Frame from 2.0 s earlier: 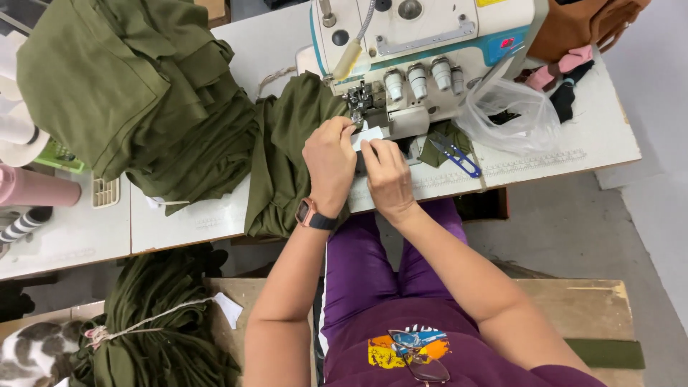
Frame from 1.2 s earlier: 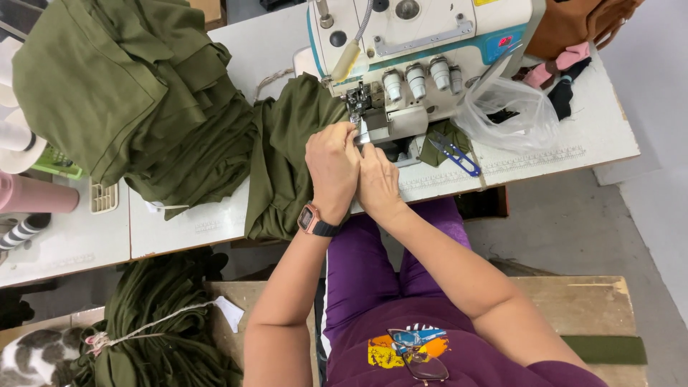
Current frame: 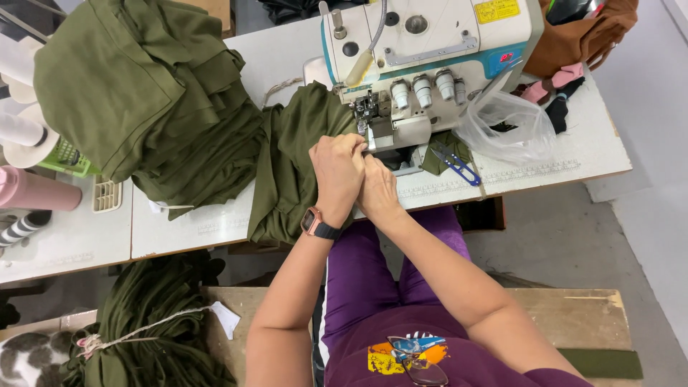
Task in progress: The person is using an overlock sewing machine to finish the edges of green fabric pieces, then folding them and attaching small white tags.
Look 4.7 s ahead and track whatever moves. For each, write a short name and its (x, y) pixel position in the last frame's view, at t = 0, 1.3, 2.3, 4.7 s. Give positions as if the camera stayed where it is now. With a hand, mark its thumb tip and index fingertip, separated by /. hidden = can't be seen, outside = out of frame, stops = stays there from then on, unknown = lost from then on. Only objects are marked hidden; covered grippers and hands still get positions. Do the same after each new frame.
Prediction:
olive green fabric garment piece: (292, 159) (293, 160) (291, 160) (383, 304)
left hand: (364, 145)/(364, 146) (365, 156)/(368, 151) (347, 144)/(352, 127) unknown
right hand: (354, 179)/(362, 174) (388, 156)/(367, 146) (457, 180)/(458, 168) (575, 209)/(566, 194)

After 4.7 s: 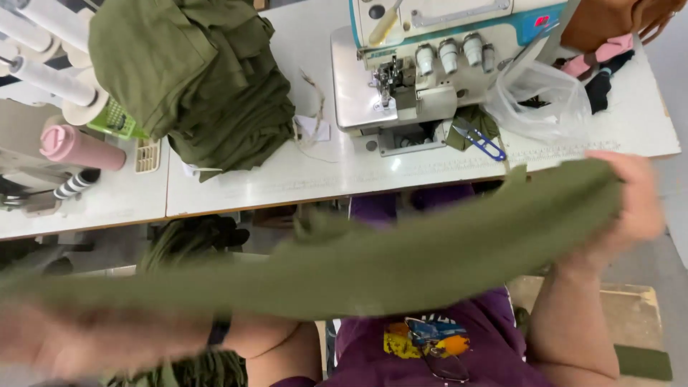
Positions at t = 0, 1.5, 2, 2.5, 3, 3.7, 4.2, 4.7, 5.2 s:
olive green fabric garment piece: (387, 263) (419, 241) (406, 241) (402, 243) (391, 243) (406, 241) stops
right hand: (591, 174)/(583, 159) (457, 211)/(445, 202) (436, 207)/(428, 210) (416, 220)/(411, 219) (403, 230)/(398, 229) (420, 192)/(419, 192) (415, 190)/(413, 193) (404, 220)/(414, 221) (408, 210)/(409, 212)

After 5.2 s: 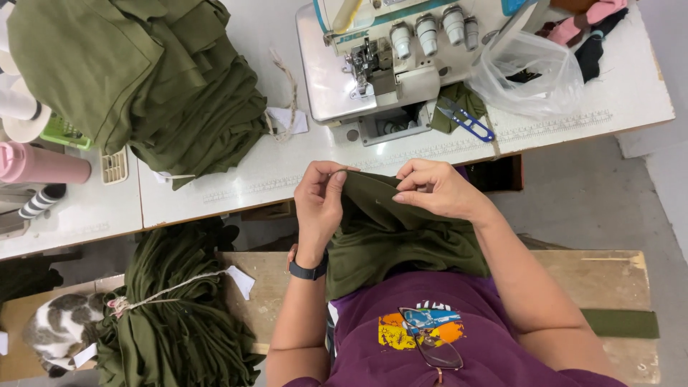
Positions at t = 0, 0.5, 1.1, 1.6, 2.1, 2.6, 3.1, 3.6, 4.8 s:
olive green fabric garment piece: (392, 231) (359, 226) (358, 198) (362, 193) (358, 196) (354, 187) (358, 187) (363, 188) (345, 175)
left hand: (340, 169)/(346, 170) (260, 155)/(274, 160) (348, 83)/(335, 92) (356, 100)/(352, 86) (358, 95)/(355, 89) (351, 92)/(351, 86) (350, 84)/(351, 77) (333, 173)/(319, 161) (303, 130)/(295, 113)
right hand: (398, 198)/(399, 199) (365, 201)/(364, 197) (374, 151)/(373, 149) (386, 155)/(383, 155) (383, 154)/(380, 152) (377, 153)/(375, 150) (374, 146)/(374, 144) (483, 100)/(481, 93) (516, 78)/(514, 75)

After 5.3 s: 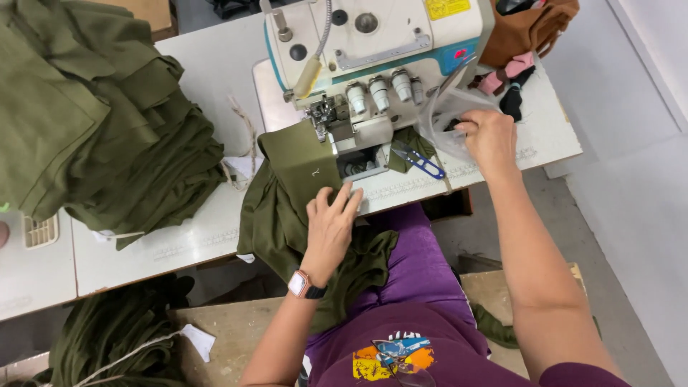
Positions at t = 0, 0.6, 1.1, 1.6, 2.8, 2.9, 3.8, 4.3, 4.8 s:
small black label: (453, 125) (467, 116) (440, 159) (385, 176) (366, 184) (366, 185) (362, 194) (358, 188) (356, 188)
left hand: (352, 211)/(358, 193) (350, 208)/(346, 212) (422, 170)/(422, 156) (380, 172)/(375, 163) (352, 183)/(355, 174) (356, 184)/(355, 174) (356, 189)/(357, 189) (347, 184)/(349, 180) (351, 184)/(349, 179)
right hand: (458, 125)/(462, 122) (476, 120)/(473, 117) (450, 152)/(444, 158) (391, 177)/(388, 176) (376, 182)/(372, 189) (374, 183)/(371, 189) (371, 185)/(360, 192) (364, 187)/(361, 190) (363, 189)/(360, 192)

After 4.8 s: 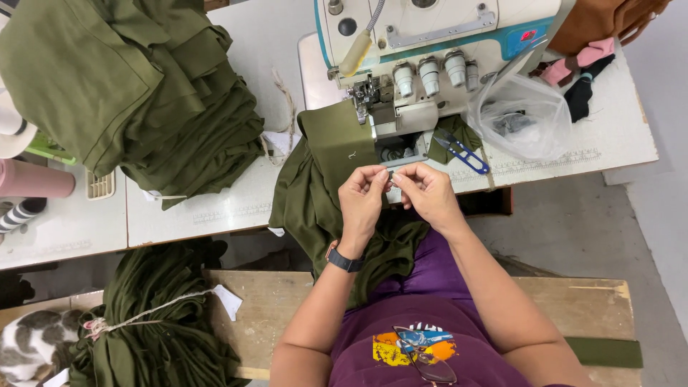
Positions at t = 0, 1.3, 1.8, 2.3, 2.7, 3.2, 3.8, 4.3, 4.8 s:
olive green fabric garment piece: (325, 199) (325, 199) (346, 223) (326, 217) (311, 218) (315, 213) (333, 205) (333, 206) (343, 210)
small black label: (390, 175) (375, 160) (371, 161) (367, 119) (365, 117) (366, 122) hidden hidden hidden
left hand: (385, 170)/(384, 165) (367, 166)/(368, 160) (365, 143)/(346, 135) (363, 147)/(343, 129) (362, 145)/(344, 131) (362, 146)/(343, 130) (365, 146)/(344, 129) (366, 145)/(345, 129) (365, 138)/(358, 139)
right hand: (397, 176)/(394, 179) (383, 160)/(378, 163) (375, 161)/(373, 163) (372, 122)/(368, 119) (369, 119)/(368, 118) (379, 126)/(369, 120) (383, 136)/(365, 123) (383, 135)/(365, 124) (381, 136)/(377, 124)

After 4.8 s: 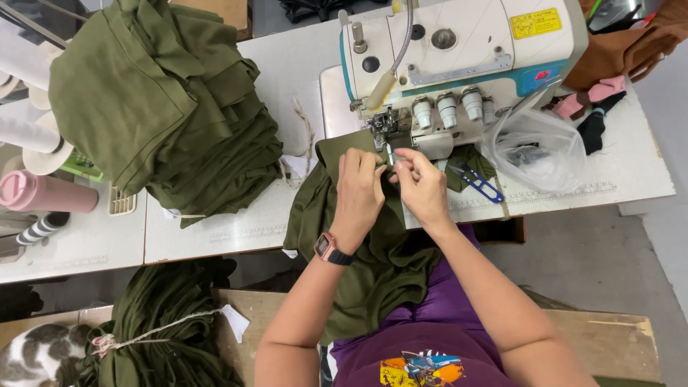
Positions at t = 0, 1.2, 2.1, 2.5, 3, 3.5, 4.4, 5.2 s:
right hand: (399, 165)/(395, 154) (397, 151)/(394, 151) (389, 147)/(389, 146) (390, 146)/(388, 146) (395, 150)/(392, 151) (389, 148)/(388, 152) (380, 184)/(380, 180) (386, 181)/(381, 178)

